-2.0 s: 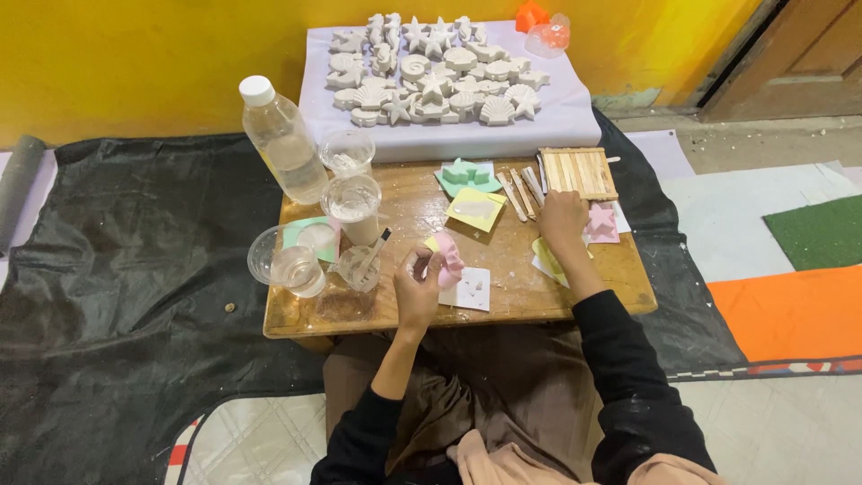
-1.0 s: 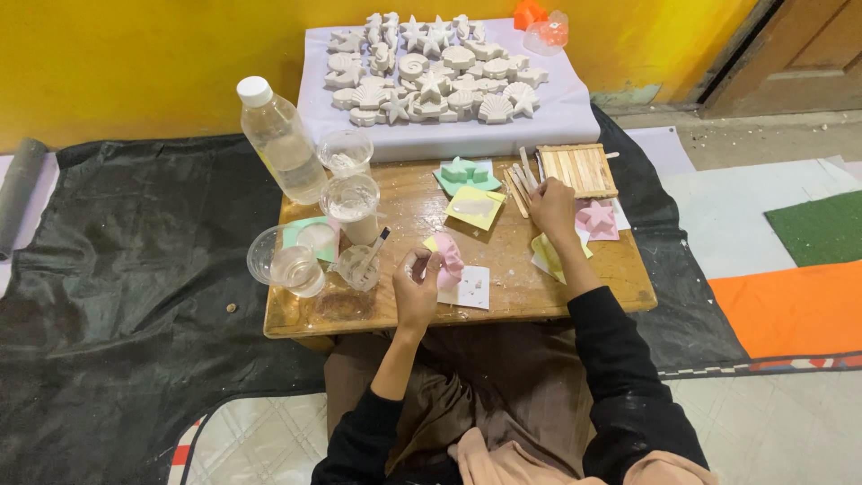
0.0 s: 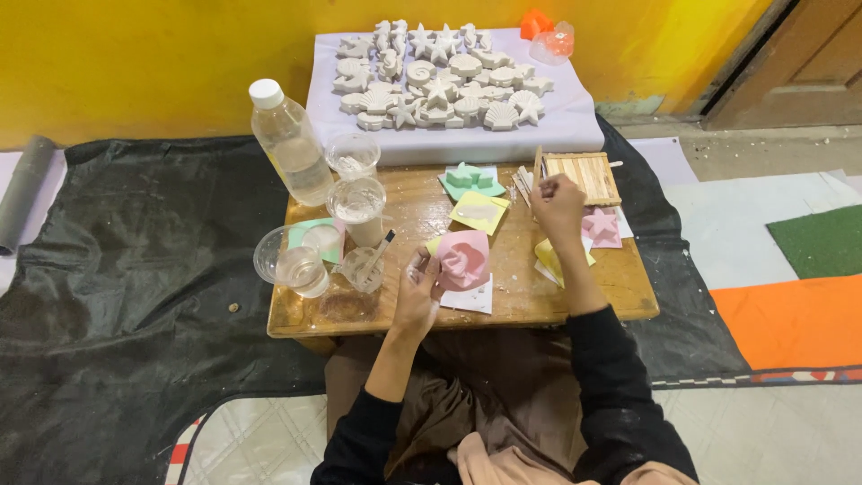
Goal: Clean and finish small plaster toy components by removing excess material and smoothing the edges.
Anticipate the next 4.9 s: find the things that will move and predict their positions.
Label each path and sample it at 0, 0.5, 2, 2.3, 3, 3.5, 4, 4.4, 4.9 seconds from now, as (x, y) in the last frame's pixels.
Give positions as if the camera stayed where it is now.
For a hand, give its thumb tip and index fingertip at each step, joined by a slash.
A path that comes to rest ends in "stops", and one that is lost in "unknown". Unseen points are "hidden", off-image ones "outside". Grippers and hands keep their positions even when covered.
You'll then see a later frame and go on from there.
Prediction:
pink silicone mold: (463, 260) (468, 260) (466, 264) (467, 263) (469, 259) (468, 263) (472, 264) (479, 270) (472, 259)
wooden craft stick: (537, 171) (514, 259) (522, 265) (519, 272) (525, 267) (522, 273) (527, 281) (528, 288) (542, 277)
left hand: (438, 258)/(442, 257) (451, 260)/(447, 267) (457, 256)/(459, 261) (459, 258)/(459, 264) (460, 257)/(460, 265) (459, 256)/(462, 261) (456, 256)/(458, 261) (465, 258)/(465, 267) (450, 260)/(448, 268)
right hand: (533, 192)/(540, 188) (496, 263)/(501, 263) (509, 269)/(515, 274) (505, 273)/(511, 278) (506, 265)/(515, 271) (510, 274)/(519, 281) (516, 281)/(521, 285) (501, 283)/(511, 283) (529, 279)/(539, 272)

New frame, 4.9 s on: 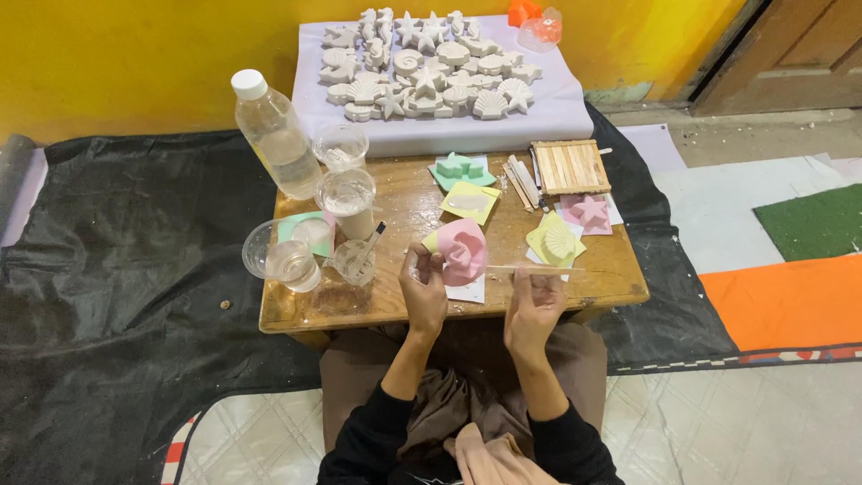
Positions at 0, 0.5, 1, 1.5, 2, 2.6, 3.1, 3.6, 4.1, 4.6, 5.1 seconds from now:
wooden craft stick: (531, 268) (526, 262) (516, 255) (519, 269) (511, 271) (517, 272) (508, 269) (530, 262) (514, 247) (530, 244) (510, 247)
right hand: (518, 270)/(528, 263) (501, 261)/(513, 267) (493, 259)/(499, 274) (500, 268)/(508, 276) (490, 265)/(495, 276) (496, 267)/(505, 267) (493, 270)/(500, 270) (511, 256)/(516, 258) (494, 246)/(500, 251) (512, 243)/(519, 255) (491, 246)/(495, 248)

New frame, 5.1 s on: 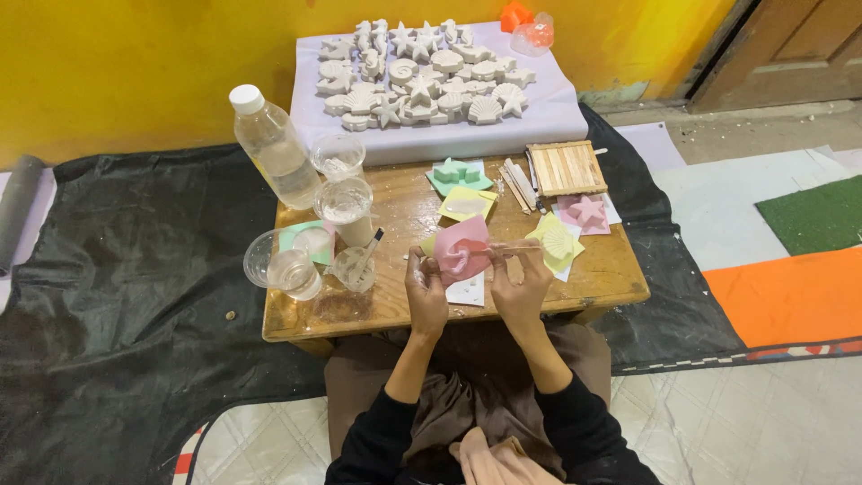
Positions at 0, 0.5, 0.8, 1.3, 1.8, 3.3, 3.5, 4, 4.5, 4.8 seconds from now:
pink silicone mold: (462, 251) (460, 249) (460, 244) (468, 238) (452, 238) (431, 247) (430, 250) (427, 258) (456, 258) (457, 253)
wooden craft stick: (508, 248) (518, 246) (522, 255) (523, 258) (513, 296) (492, 261) (490, 269) (485, 266) stops
left hand: (427, 261)/(434, 252) (429, 261)/(435, 252) (431, 253)/(432, 246) (437, 239)/(447, 241) (423, 245)/(428, 240) (404, 260)/(406, 246) (404, 262)/(405, 249) (403, 265)/(400, 252) (427, 260)/(431, 254) (457, 255)/(442, 244)
right hand: (489, 247)/(493, 249) (488, 251)/(499, 265) (489, 254)/(498, 266) (487, 258)/(495, 257) (489, 278)/(496, 285) (483, 257)/(494, 257) (489, 267)/(493, 265) (494, 271)/(497, 265) (478, 257)/(477, 240) (466, 258)/(471, 240)

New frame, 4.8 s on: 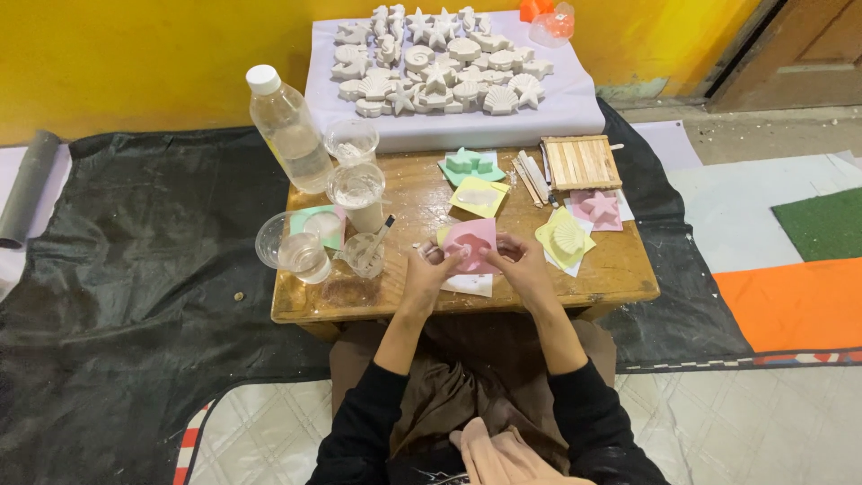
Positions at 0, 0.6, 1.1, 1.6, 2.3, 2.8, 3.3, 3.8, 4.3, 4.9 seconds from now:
pink silicone mold: (470, 248) (479, 200) (482, 188) (446, 179) (425, 167) stops
wooden craft stick: (507, 256) (515, 249) (515, 249) (515, 249) (510, 235) (508, 230) (525, 235) hidden hidden (556, 257)
white paper card: (470, 283) (470, 283) (470, 283) (470, 283) (470, 283) (470, 283) (477, 257) (467, 244) (531, 215) (589, 245)
left hand: (470, 250)/(455, 238) (430, 228)/(433, 214) (387, 224)/(422, 209) (417, 231)/(424, 228) (429, 271)/(427, 248) (456, 268)/(438, 239) (451, 255)/(441, 240) (437, 241)/(445, 233) (459, 240)/(451, 245) (531, 252)/(534, 249)
right hand: (479, 253)/(484, 235) (493, 211)/(504, 196) (493, 206)/(501, 202) (451, 179)/(454, 178) (451, 179)/(460, 180) (517, 249)/(519, 245) (526, 249)/(528, 247) (482, 245)/(469, 239) (538, 228)/(540, 211) (594, 259)/(582, 233)

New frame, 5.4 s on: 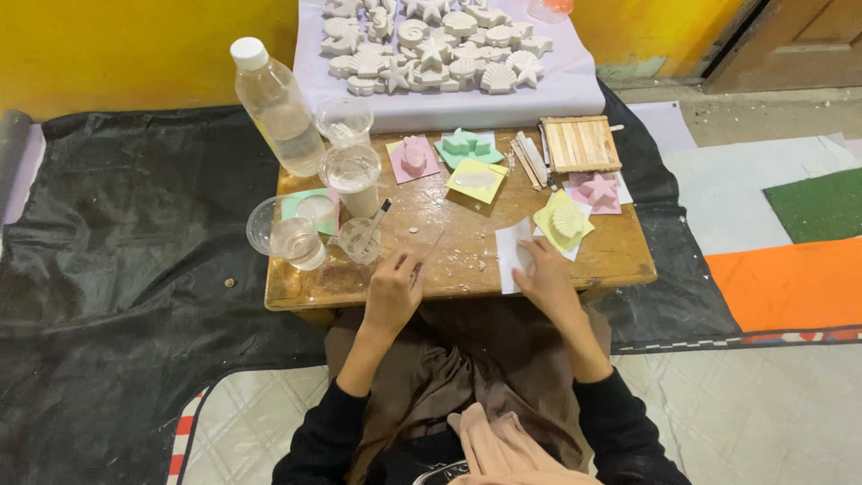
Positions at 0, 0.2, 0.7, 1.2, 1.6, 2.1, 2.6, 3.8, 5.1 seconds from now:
wooden craft stick: (430, 252) (401, 270) (388, 270) (391, 266) (394, 263) (389, 266) (381, 268) (384, 275) (455, 231)
white paper card: (513, 255) (473, 256) (499, 234) (452, 235) (511, 220) (464, 237) (421, 231) (424, 210) (471, 270)
left hand: (423, 267)/(423, 262) (411, 275)/(409, 273) (394, 277)/(393, 273) (399, 284)/(395, 288) (399, 282)/(398, 283) (396, 280)/(394, 273) (390, 280)/(388, 278) (390, 285)/(391, 282) (379, 256)/(364, 239)
right hand: (516, 272)/(518, 245) (473, 274)/(479, 246) (494, 248)/(502, 220) (456, 251)/(457, 223) (509, 233)/(516, 207) (464, 252)/(467, 224) (424, 245)/(420, 218) (438, 223)/(420, 206) (467, 280)/(476, 258)

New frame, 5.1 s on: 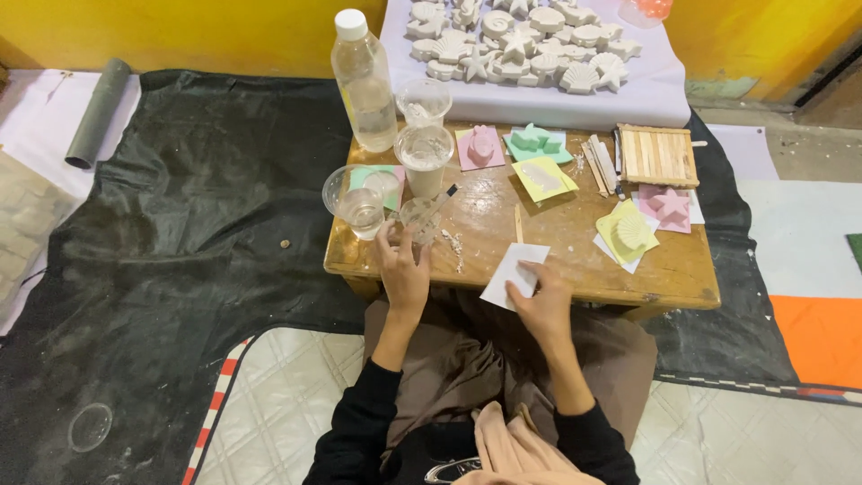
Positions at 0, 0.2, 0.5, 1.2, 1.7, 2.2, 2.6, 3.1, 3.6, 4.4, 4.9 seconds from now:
white paper card: (515, 275) (486, 265) (428, 233) (437, 223) (401, 270) (395, 239) (490, 195) (569, 232) (547, 245) stops
small clear plastic cup with brush: (420, 221) (415, 222) (386, 248) (367, 263) (342, 273) (364, 277) (388, 246) (392, 230) stops
yellow mold filled with plaster: (544, 178) (544, 178) (544, 178) (544, 178) (544, 178) (544, 178) (544, 178) (544, 178) (544, 178) (536, 184) (494, 236)
left hand: (426, 246)/(415, 228) (411, 245)/(407, 236) (384, 269)/(379, 270) (361, 279)/(359, 282) (334, 294)/(334, 297) (351, 299)/(353, 300) (381, 262)/(379, 263) (440, 262)/(436, 253) (497, 197)/(492, 210) (511, 190)/(493, 189) (458, 244)/(470, 240)
right hand: (509, 284)/(521, 264) (479, 274)/(491, 255) (423, 241)/(431, 224) (439, 238)/(449, 200) (419, 273)/(410, 266) (405, 242)/(409, 227) (505, 208)/(494, 205) (573, 247)/(585, 234) (556, 227)/(564, 231) (553, 195)/(571, 178) (520, 238)/(523, 207)

